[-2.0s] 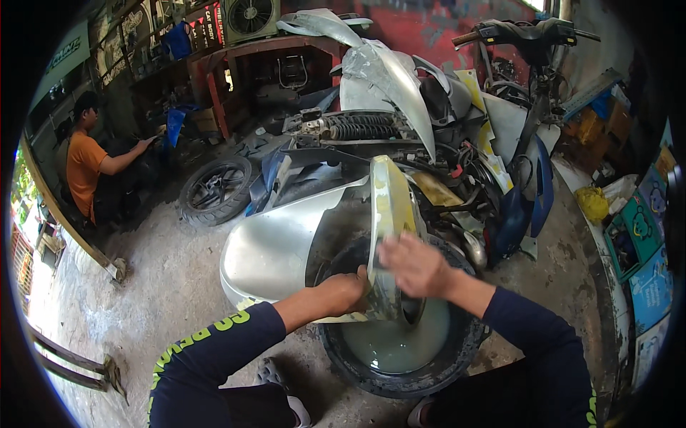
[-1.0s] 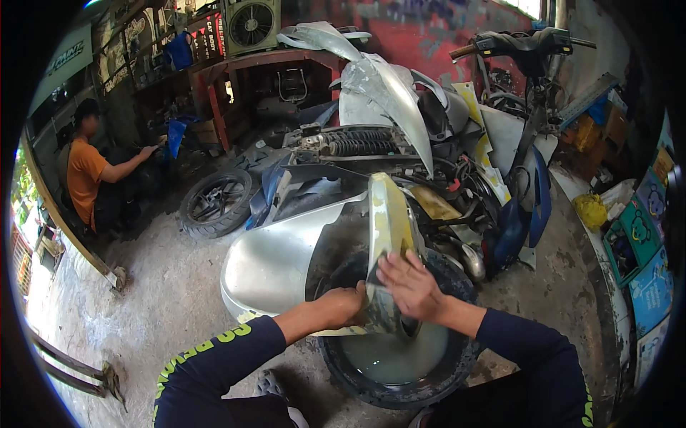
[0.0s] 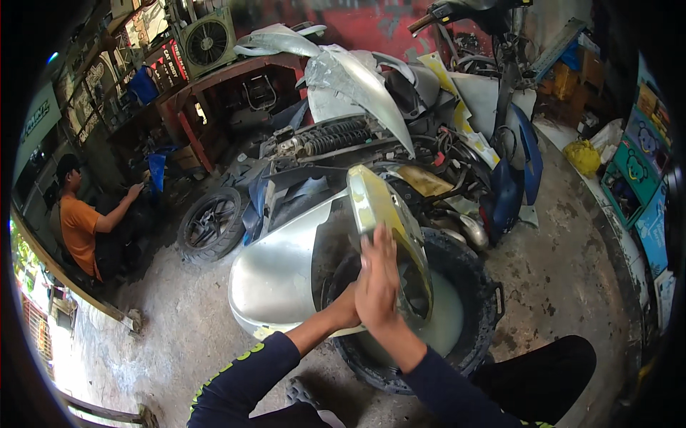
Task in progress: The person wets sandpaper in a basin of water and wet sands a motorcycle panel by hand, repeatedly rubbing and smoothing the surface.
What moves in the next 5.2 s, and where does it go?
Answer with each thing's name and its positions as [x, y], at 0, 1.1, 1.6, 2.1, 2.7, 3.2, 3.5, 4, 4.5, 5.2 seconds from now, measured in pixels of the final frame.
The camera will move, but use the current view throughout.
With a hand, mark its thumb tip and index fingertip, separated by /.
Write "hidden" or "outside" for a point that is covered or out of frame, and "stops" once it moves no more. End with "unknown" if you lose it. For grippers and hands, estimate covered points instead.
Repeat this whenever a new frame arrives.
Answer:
dark piece of sandpaper: [373, 236] [381, 225] [375, 253] [383, 214] [387, 225] [391, 234] [388, 232] [376, 204] [378, 183] [365, 171]
left hand: [383, 304]/[385, 268] [388, 305]/[387, 263] [384, 302]/[379, 256] [388, 301]/[381, 257] [385, 302]/[384, 262] [387, 299]/[378, 263] [385, 300]/[375, 261] [382, 303]/[374, 268] [382, 304]/[377, 263] [342, 185]/[362, 186]
right hand: [365, 250]/[367, 230] [379, 251]/[376, 233] [377, 263]/[374, 248] [380, 241]/[386, 218] unknown

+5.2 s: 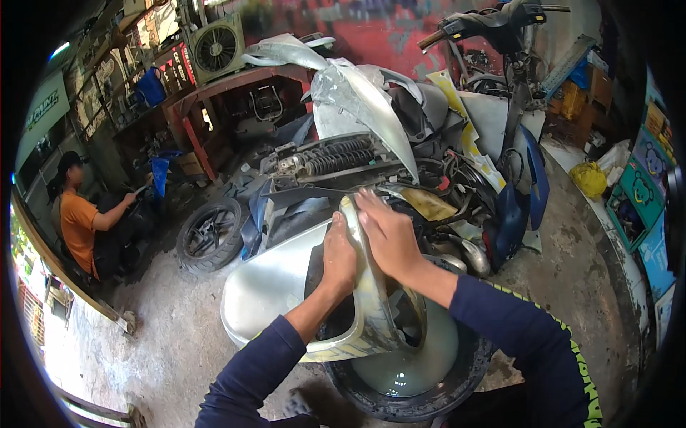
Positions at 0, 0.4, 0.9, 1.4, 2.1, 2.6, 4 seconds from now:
dark piece of sandpaper: [360, 200] [343, 214] [336, 211] [342, 223] [339, 228] [337, 211] [353, 231]
left hand: [336, 213]/[358, 213] [335, 219]/[356, 215] [344, 226]/[363, 219] [347, 224]/[364, 224] [349, 225]/[360, 220] [352, 222]/[360, 218] [341, 215]/[364, 213]
right hand: [364, 226]/[359, 204] [354, 243]/[345, 219] [355, 232]/[344, 218] [360, 247]/[348, 233] [354, 244]/[346, 232] [355, 236]/[346, 224] [362, 245]/[354, 232]

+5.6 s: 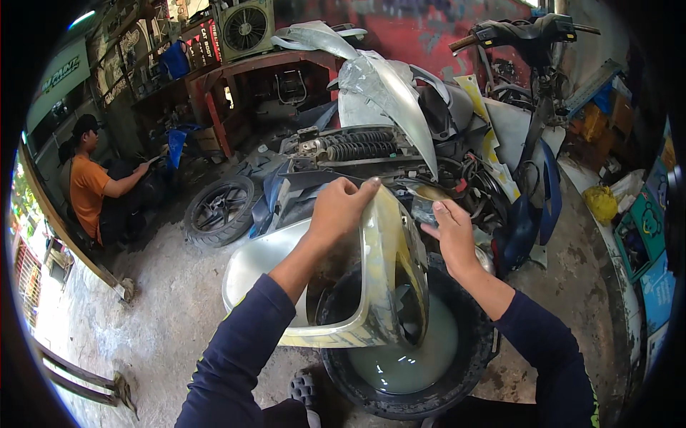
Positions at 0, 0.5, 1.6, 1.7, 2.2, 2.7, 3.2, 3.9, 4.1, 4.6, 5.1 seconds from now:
dark piece of sandpaper: [431, 195] hidden hidden hidden hidden hidden hidden [375, 216] [377, 218] [381, 226] [385, 233]
left hand: [377, 185]/[352, 195] [350, 192]/[377, 198] [348, 191]/[372, 213] [345, 192]/[371, 213] [346, 191]/[373, 209] [351, 192]/[380, 210] [351, 191]/[376, 209] [342, 193]/[367, 212] [347, 194]/[373, 209] stops
right hand: [435, 199]/[424, 207] [367, 240]/[385, 197] [360, 213]/[385, 189] [354, 225]/[383, 195] [355, 214]/[381, 189] [362, 211]/[389, 189] [357, 222]/[388, 193] [351, 246]/[379, 204] [357, 242]/[391, 199] [347, 249]/[383, 198] [362, 280]/[389, 228]

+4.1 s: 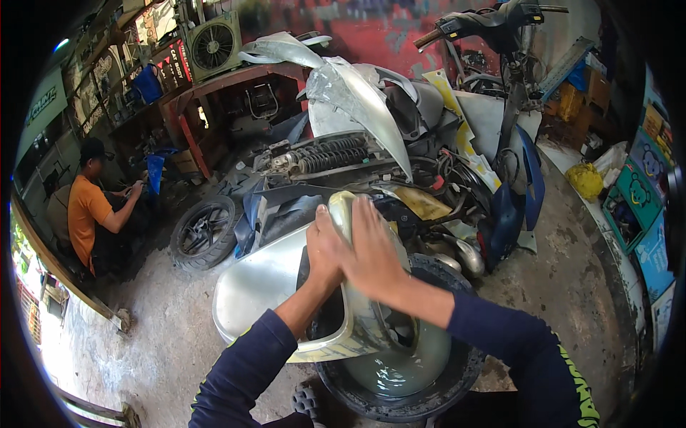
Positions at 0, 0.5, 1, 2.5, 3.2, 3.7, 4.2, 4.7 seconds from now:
silver and yellow motorcycle panel: [316, 280] [318, 279] [314, 280] [314, 295] [315, 303] [311, 296] [311, 292] [305, 291]
dark piece of sandpaper: [352, 228] [356, 235] [361, 242] [408, 345] [331, 192] [362, 290] [350, 264] [344, 235]
left hand: [320, 206]/[349, 218] [323, 206]/[349, 218] [322, 207]/[345, 220] [371, 297]/[352, 283] [351, 217]/[333, 207] [387, 306]/[345, 285] [393, 312]/[352, 297] [390, 312]/[352, 301]
right hand: [334, 253]/[365, 206] [323, 262]/[356, 207] [343, 291]/[365, 236] [407, 342]/[401, 342] [333, 193]/[327, 181] [379, 295]/[362, 286] [368, 278]/[349, 262] [338, 254]/[337, 240]

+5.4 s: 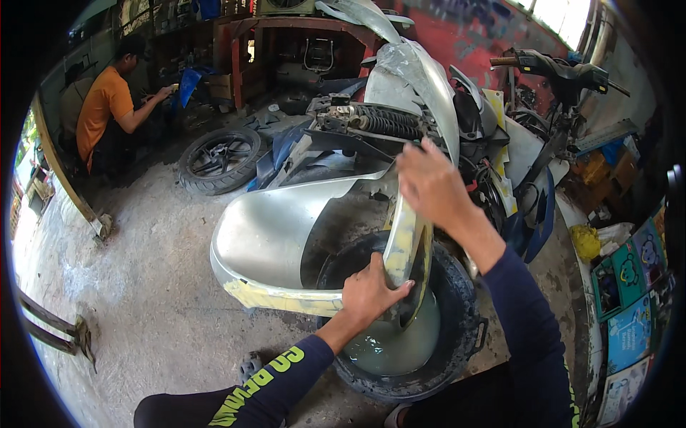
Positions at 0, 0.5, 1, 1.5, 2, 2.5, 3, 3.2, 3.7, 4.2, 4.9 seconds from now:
silver and yellow motorcycle panel: [331, 238] [334, 237] [338, 236] [340, 238] [346, 236] [345, 240] [349, 237] [348, 238] [354, 238] [349, 237] [348, 234]
dark piece of sandpaper: [407, 153] [408, 192] [388, 243] [391, 235] [421, 194] [407, 210] [400, 173] [397, 201] [404, 167] [401, 202] [403, 188]
left hand: [408, 280]/[376, 264] [400, 294]/[372, 262] [395, 294]/[372, 258] [393, 292]/[368, 267] [391, 283]/[370, 258] [382, 275]/[365, 259] [386, 272]/[369, 259] [382, 255]/[375, 249] [383, 194]/[400, 201] [385, 196]/[400, 208] [384, 198]/[399, 215]
right hand: [400, 182]/[400, 176] [407, 230]/[398, 208] [396, 255]/[389, 240] [398, 252]/[390, 235] [392, 241]/[414, 199] [373, 239]/[412, 194] [384, 217]/[402, 176] [399, 227]/[405, 194] [394, 199]/[398, 169] [399, 215]/[396, 197] [401, 207]/[397, 192]

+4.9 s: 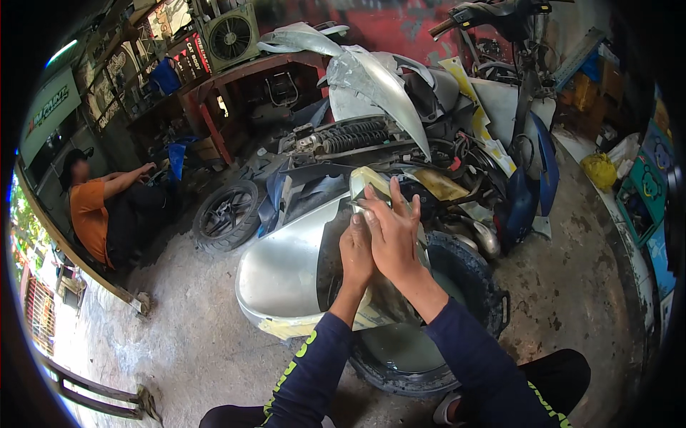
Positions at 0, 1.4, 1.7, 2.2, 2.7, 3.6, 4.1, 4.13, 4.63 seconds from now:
silver and yellow motorcycle panel: [334, 257] [347, 261] [357, 259] [352, 261] [367, 260] [352, 250] [354, 251] stops
dark piece of sandpaper: [367, 201] [441, 299] [433, 285] [414, 252] [381, 198] [382, 210] [389, 221] [387, 215] [406, 235]
left hand: [354, 215]/[378, 223] [368, 202]/[344, 196] [369, 182]/[356, 191] [357, 195]/[362, 206] [358, 196]/[372, 200] [360, 204]/[373, 209] [357, 199]/[372, 200] stops
right hand: [370, 219]/[363, 206] [451, 286]/[448, 283] [442, 317]/[444, 315] [404, 219]/[405, 208] [375, 220]/[379, 199] [382, 228]/[385, 211] [388, 235]/[390, 218] [388, 230]/[390, 212] [392, 237]/[395, 221]

